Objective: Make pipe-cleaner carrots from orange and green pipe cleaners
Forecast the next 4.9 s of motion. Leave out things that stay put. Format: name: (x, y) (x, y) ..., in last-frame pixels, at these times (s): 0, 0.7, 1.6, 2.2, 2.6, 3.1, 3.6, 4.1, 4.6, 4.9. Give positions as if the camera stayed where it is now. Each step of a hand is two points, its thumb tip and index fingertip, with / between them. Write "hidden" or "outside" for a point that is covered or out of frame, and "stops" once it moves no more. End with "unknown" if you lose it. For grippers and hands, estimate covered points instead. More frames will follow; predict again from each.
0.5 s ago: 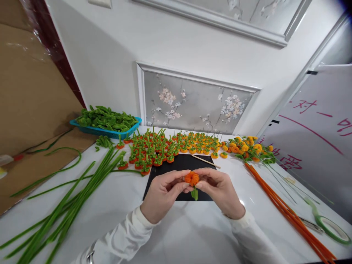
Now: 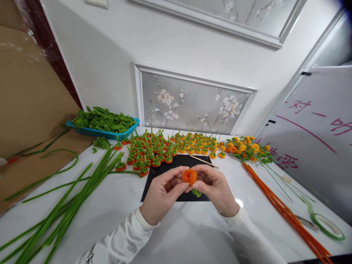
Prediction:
orange pipe-cleaner piece with green stem: (190, 177) (187, 178) (183, 172) (184, 176) (185, 178) (183, 178) (184, 181) (185, 188) (185, 199) (185, 190)
left hand: (188, 185)/(189, 170) (187, 186)/(188, 172) (186, 182)/(182, 161) (187, 178)/(188, 172) (187, 180)/(189, 174) (187, 180)/(187, 176) (188, 181)/(187, 175) (193, 187)/(190, 180) (190, 195)/(189, 196) (191, 192)/(189, 188)
right hand: (193, 185)/(192, 172) (191, 183)/(187, 173) (194, 178)/(187, 174) (196, 176)/(187, 176) (197, 176)/(190, 178) (192, 180)/(189, 184) (187, 182)/(188, 182) (191, 183)/(187, 185) (190, 191)/(187, 197) (194, 181)/(192, 188)

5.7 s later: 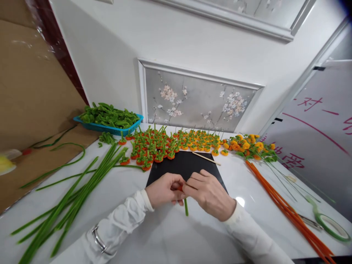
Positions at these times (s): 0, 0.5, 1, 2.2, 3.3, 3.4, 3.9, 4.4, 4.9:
orange pipe-cleaner piece with green stem: (183, 191) (185, 185) (188, 182) (187, 177) (186, 186) (185, 186) (183, 191) (187, 176) (186, 181)
left hand: (191, 196)/(185, 192) (190, 178)/(188, 176) (191, 181)/(191, 179) (184, 176)/(192, 172) (187, 180)/(188, 182) (186, 181)/(189, 182) (188, 184)/(185, 185) (182, 178)/(188, 177) (186, 175)/(187, 177)
right hand: (186, 191)/(190, 196) (191, 187)/(185, 183) (192, 176)/(191, 181) (190, 176)/(190, 172) (194, 180)/(188, 182) (194, 180)/(189, 182) (193, 193)/(184, 196) (190, 177)/(191, 185) (193, 172)/(190, 172)

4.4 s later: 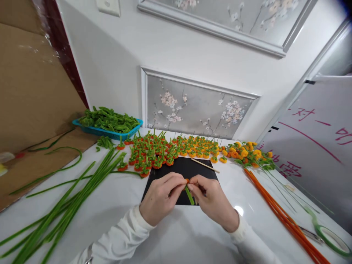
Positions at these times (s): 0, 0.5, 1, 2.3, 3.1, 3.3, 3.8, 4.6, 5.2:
left hand: (182, 186)/(189, 185) (187, 183)/(188, 185) (185, 185)/(187, 176) (186, 183)/(183, 184) (186, 182)/(184, 184) (181, 185)/(188, 186) (183, 186)/(187, 186) (186, 178)/(182, 181) (186, 185)/(187, 185)
right hand: (190, 185)/(191, 194) (193, 180)/(191, 180) (187, 191)/(191, 181) (189, 182)/(189, 181) (192, 182)/(190, 185) (191, 179)/(191, 195) (189, 188)/(189, 194) (189, 190)/(192, 184) (191, 185)/(192, 182)

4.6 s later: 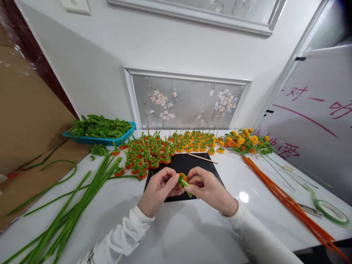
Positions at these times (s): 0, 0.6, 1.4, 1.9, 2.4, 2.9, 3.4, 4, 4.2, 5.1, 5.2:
orange pipe-cleaner piece with green stem: (183, 180) (183, 184) (182, 190) (180, 187) (181, 190) (181, 181) (183, 189) (183, 183) (185, 180) stops
left hand: (181, 176)/(177, 180) (182, 183)/(184, 182) (186, 184)/(182, 187) (182, 180)/(180, 183) (183, 184)/(181, 187) (178, 182)/(182, 179) (183, 183)/(185, 185) (179, 177)/(184, 178) (184, 183)/(186, 175) (182, 195)/(179, 164) (185, 197)/(181, 166)
right hand: (185, 187)/(188, 180) (186, 182)/(187, 179) (187, 183)/(181, 186) (184, 187)/(181, 187) (187, 185)/(181, 192) (188, 178)/(189, 188) (190, 184)/(185, 190) (188, 181)/(189, 183) (189, 179)/(190, 181) (186, 185)/(186, 195) (186, 186)/(187, 196)

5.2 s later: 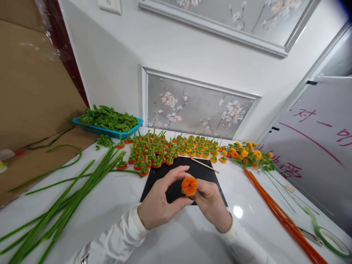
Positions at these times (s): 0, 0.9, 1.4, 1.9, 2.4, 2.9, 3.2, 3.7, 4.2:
left hand: (188, 199)/(188, 168) (191, 194)/(192, 183) (187, 191)/(188, 169) (189, 190)/(190, 180) (187, 188)/(187, 175) (188, 189)/(187, 178) (186, 189)/(190, 179) (188, 195)/(193, 185) (188, 189)/(188, 178)
right hand: (189, 188)/(188, 199) (192, 186)/(192, 184) (195, 179)/(194, 181) (194, 181)/(195, 189) (195, 183)/(193, 172) (196, 185)/(189, 184) (197, 179)/(194, 188) (196, 187)/(193, 194) (199, 180)/(195, 181)

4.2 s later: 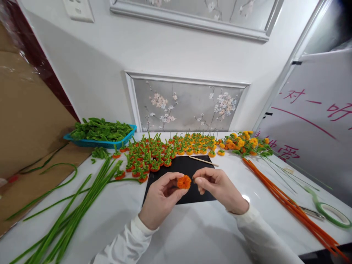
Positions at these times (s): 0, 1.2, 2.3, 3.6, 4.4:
right hand: (195, 179)/(193, 180) (197, 177)/(191, 177) (192, 180)/(188, 184) (193, 185)/(188, 175) (190, 191)/(188, 183)

